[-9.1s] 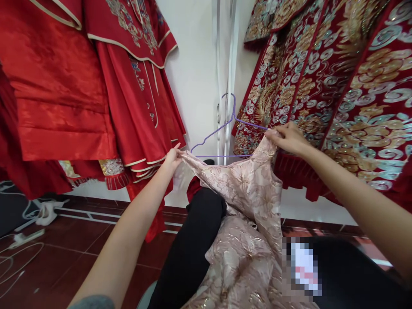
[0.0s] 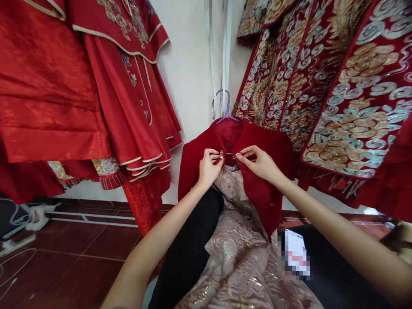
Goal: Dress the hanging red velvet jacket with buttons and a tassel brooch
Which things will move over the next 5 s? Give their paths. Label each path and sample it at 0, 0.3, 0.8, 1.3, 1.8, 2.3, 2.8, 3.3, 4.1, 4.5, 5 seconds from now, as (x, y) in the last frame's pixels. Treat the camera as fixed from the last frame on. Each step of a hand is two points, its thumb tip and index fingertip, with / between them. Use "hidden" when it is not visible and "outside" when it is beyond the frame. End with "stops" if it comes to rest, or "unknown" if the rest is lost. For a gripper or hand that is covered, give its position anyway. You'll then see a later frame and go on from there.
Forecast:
left hand: (224, 158)/(219, 155) (224, 157)/(225, 155) (226, 158)/(225, 152) (228, 155)/(226, 151) (227, 157)/(229, 154) (228, 156)/(230, 154) (228, 154)/(232, 154) (233, 156)/(234, 155) (211, 173)/(203, 167) (210, 172)/(207, 169) (207, 169)/(206, 167)
right hand: (239, 156)/(242, 153) (235, 154)/(238, 152) (233, 151)/(235, 149) (235, 152)/(228, 147) (234, 154)/(230, 150) (233, 153)/(232, 144) (234, 153)/(232, 142) (247, 177)/(250, 171) (231, 182)/(229, 177) (222, 179)/(219, 174) (214, 169)/(209, 167)

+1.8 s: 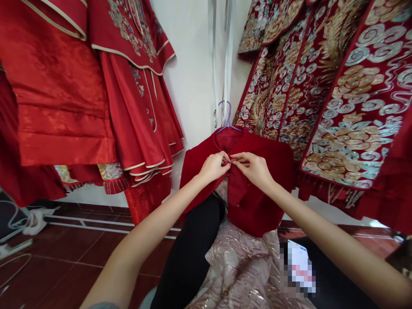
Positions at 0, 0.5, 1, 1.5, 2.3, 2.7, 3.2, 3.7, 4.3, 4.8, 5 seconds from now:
left hand: (229, 165)/(230, 162) (229, 164)/(231, 162) (229, 163)/(233, 162) (234, 165)/(235, 163) (212, 180)/(204, 174) (212, 179)/(208, 176) (208, 176)/(207, 175) (210, 176)/(208, 174) (211, 177)/(209, 174) (208, 196)/(209, 192) (207, 198)/(208, 190)
right hand: (235, 163)/(231, 159) (234, 161)/(233, 152) (234, 161)/(233, 150) (247, 185)/(250, 180) (232, 190)/(230, 185) (223, 187)/(220, 182) (215, 176)/(211, 174) (214, 174)/(209, 173) (213, 173)/(211, 172) (231, 194)/(228, 194) (223, 204)/(222, 194)

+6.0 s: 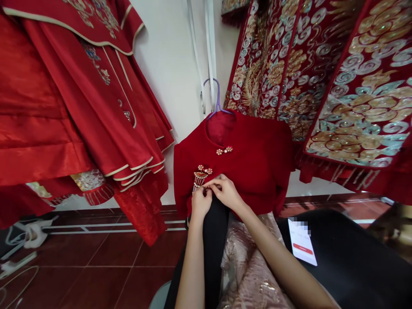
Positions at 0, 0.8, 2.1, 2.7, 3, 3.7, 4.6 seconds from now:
left hand: (209, 190)/(211, 187) (210, 187)/(210, 183) (209, 191)/(208, 188) (211, 190)/(209, 187) (210, 189)/(209, 187) (222, 185)/(221, 187) (203, 169)/(207, 167)
right hand: (211, 185)/(204, 184) (214, 183)/(208, 180) (220, 186)/(218, 183) (217, 188)/(213, 185) (217, 188)/(213, 185) (218, 195)/(220, 185) (229, 181)/(232, 177)

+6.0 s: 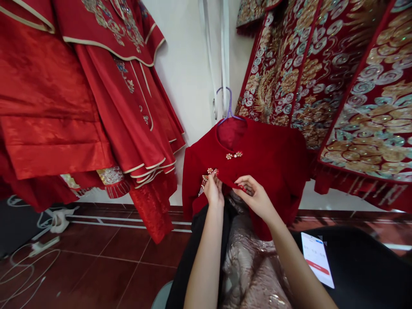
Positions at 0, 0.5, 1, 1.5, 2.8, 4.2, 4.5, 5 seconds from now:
pink brocade sleeveless dress: (248, 256) (248, 256) (248, 256) (248, 256) (248, 256) (248, 256) (258, 219) (261, 224)
red velvet jacket with brooch: (242, 170) (242, 169) (250, 169) (252, 166) (251, 173) (251, 145) (197, 196) (197, 196)
purple wire hanger: (230, 124) (230, 124) (230, 124) (230, 124) (230, 124) (230, 124) (230, 124) (234, 134)
left hand: (212, 173)/(215, 170) (213, 171)/(222, 170) (237, 157)/(237, 155) (236, 158)/(235, 156) (239, 157)/(236, 156) (199, 151)/(193, 142) (189, 140)/(192, 153) (203, 146)/(196, 151)
right hand: (234, 189)/(237, 184) (236, 188)/(240, 185) (259, 193)/(262, 193) (268, 186)/(272, 191) (241, 182)/(241, 173) (289, 128)/(292, 135) unknown

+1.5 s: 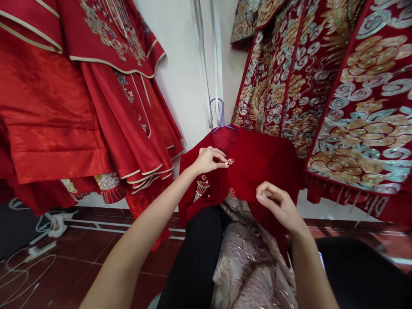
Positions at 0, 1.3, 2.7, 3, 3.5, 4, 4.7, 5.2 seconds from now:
pink brocade sleeveless dress: (248, 251) (248, 251) (248, 251) (246, 228) (245, 232) (245, 231) (244, 235) (251, 231)
red velvet jacket with brooch: (239, 175) (238, 182) (239, 155) (186, 204) stops
purple wire hanger: (223, 134) (223, 134) (223, 134) (223, 134) (223, 144) (221, 147) (224, 146) (221, 148)
left hand: (228, 166)/(227, 164) (230, 165)/(228, 165) (194, 158)/(188, 149) (184, 147)/(187, 160) (198, 153)/(191, 158) (179, 175)/(181, 171) (197, 158)/(202, 158) (193, 160)/(199, 161)
right hand: (255, 195)/(259, 201) (231, 190)/(231, 181) (278, 138)/(283, 145) unknown

